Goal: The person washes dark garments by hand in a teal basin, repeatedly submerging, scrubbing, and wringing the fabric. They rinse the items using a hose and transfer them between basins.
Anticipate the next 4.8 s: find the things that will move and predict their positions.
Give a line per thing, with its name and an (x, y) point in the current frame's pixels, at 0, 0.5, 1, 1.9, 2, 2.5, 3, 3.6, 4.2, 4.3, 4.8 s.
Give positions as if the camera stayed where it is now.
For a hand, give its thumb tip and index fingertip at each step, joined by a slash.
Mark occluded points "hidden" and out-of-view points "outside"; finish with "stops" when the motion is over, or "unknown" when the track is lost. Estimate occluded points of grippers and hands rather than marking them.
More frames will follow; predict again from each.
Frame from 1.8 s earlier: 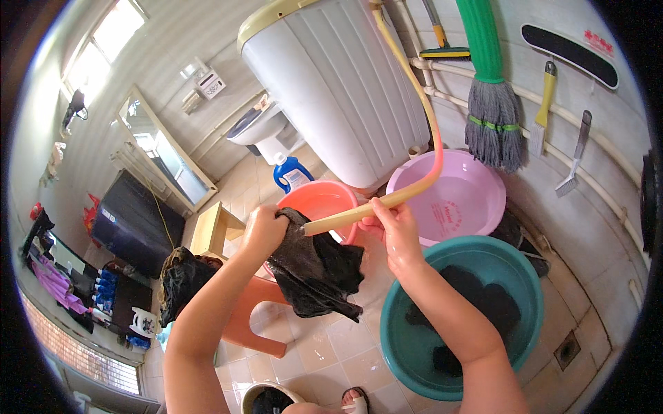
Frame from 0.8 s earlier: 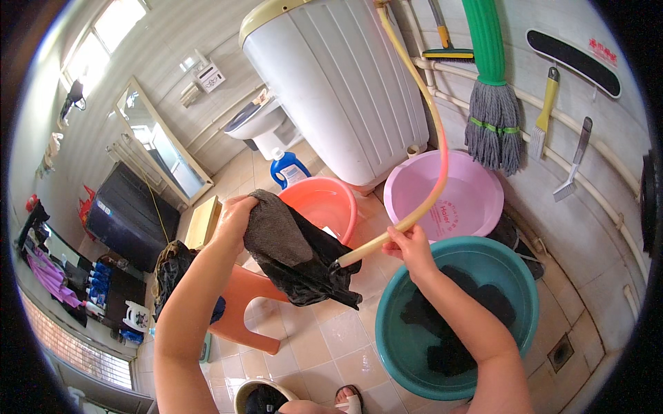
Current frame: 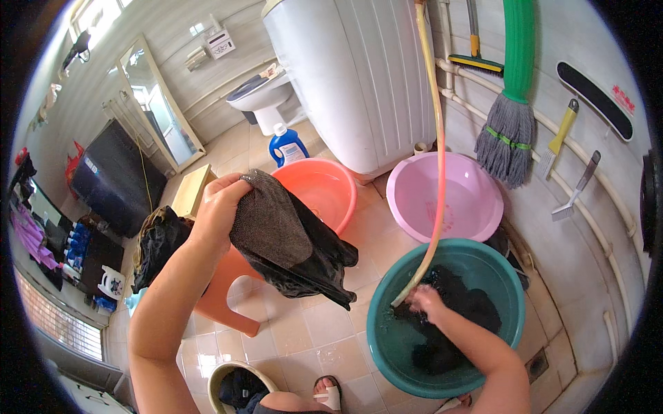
black garment with gray mesh panel: (288, 241) (272, 246) (279, 273) (329, 298) (333, 297) (307, 324) (232, 386) hidden hidden hidden hidden
black printed shirt: (456, 316) (456, 316) (456, 316) (456, 316) (456, 316) (456, 316) (456, 316) (456, 316) (441, 315) (441, 312) (453, 312)
left hand: (249, 180)/(260, 180) (235, 188)/(247, 188) (221, 270)/(253, 268) (311, 295)/(306, 284) (316, 298)/(313, 288) (287, 319)/(291, 311) (209, 373)/(214, 379) (336, 325)/(345, 316) (447, 325)/(429, 323) (448, 312)/(440, 323) (442, 295)/(454, 305)
right hand: (411, 295)/(408, 293) (340, 301)/(363, 251) (307, 257)/(311, 238) (341, 282)/(330, 284) (339, 285)/(329, 287) (318, 307)/(312, 314) (324, 306)/(321, 303) (451, 287)/(451, 279) (459, 328)/(465, 314) (465, 318)/(468, 308) (433, 310)/(441, 315)

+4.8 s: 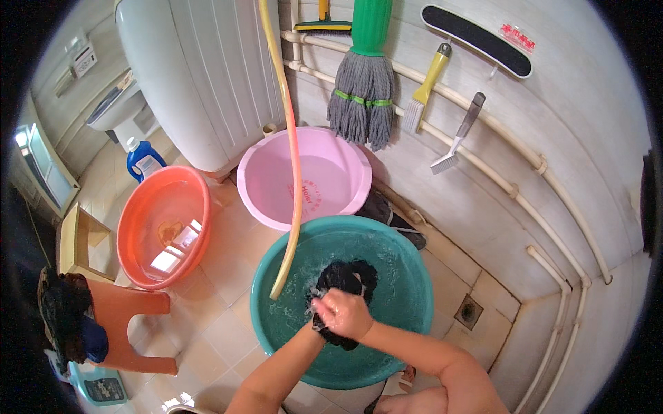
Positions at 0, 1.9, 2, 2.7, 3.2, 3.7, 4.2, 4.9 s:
black printed shirt: (344, 295) (352, 286) (354, 284) (360, 279) (361, 296) (351, 292) (353, 305) (349, 313)
left hand: (326, 280)/(345, 285) (345, 277)/(332, 263) (347, 278)/(333, 262) (352, 270)/(362, 272) (340, 266)/(330, 269) (345, 265)/(356, 267) (331, 261)/(334, 268) (350, 269)/(355, 278)
right hand: (316, 303)/(329, 305) (372, 290)/(380, 275) (369, 289)/(378, 274) (323, 292)/(329, 288) (367, 280)/(381, 276) (316, 297)/(325, 286) (355, 275)/(369, 267) (354, 265)/(365, 272)

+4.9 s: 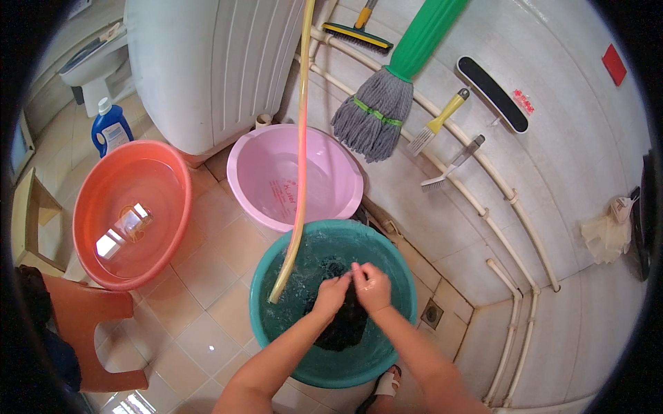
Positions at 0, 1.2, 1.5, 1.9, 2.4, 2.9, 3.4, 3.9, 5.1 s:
black printed shirt: (344, 316) (366, 304) (367, 304) (344, 311) (353, 315) (359, 305) (352, 301) (330, 303) (333, 316)
left hand: (348, 274)/(349, 282) (321, 262)/(344, 270) (336, 269)/(334, 274) (328, 281)/(308, 267) (314, 271)/(330, 276) (323, 298)/(310, 293) (317, 311)/(312, 286) (324, 304)/(300, 281) (321, 281)/(316, 280)
right hand: (355, 269)/(362, 277) (334, 290)/(344, 267) (326, 302)/(335, 299) (345, 276)/(354, 274) (320, 309)/(322, 301) (409, 235)/(404, 238) (370, 288)/(370, 269) (318, 294)/(312, 278) (333, 281)/(332, 267)

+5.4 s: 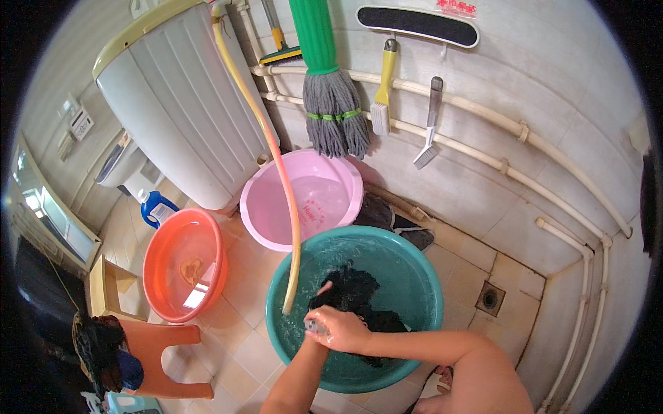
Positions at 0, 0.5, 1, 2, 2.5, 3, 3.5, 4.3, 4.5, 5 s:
black printed shirt: (357, 310) (366, 308) (369, 300) (365, 311) (358, 311) (364, 309) (367, 311) (351, 316) (347, 308) (344, 297)
left hand: (320, 284)/(342, 282) (343, 282)/(329, 273) (347, 306)/(341, 303) (334, 290)/(333, 293) (322, 281)/(342, 281) (340, 286)/(327, 279) (348, 326)/(349, 296) (332, 284)/(328, 302) (319, 278)/(316, 296) (279, 264)/(290, 263)
right hand: (312, 331)/(314, 316) (377, 268)/(382, 262) (364, 311)/(369, 274) (359, 286)/(365, 277) (323, 320)/(320, 301) (365, 259)/(373, 251) (383, 286)/(378, 257) (357, 287)/(360, 276) (368, 262)/(371, 266) (412, 261)/(412, 259)

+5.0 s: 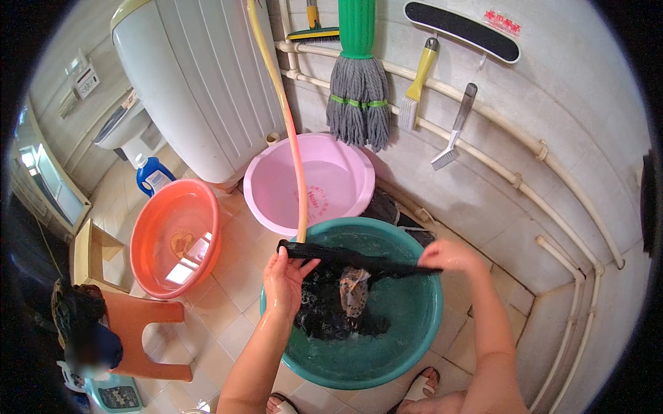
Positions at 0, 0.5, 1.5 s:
left hand: (285, 248)/(297, 248) (295, 247)/(305, 247) (345, 302)/(346, 297)
right hand: (418, 261)/(416, 259) (382, 269)/(379, 263) (374, 271)/(376, 269)

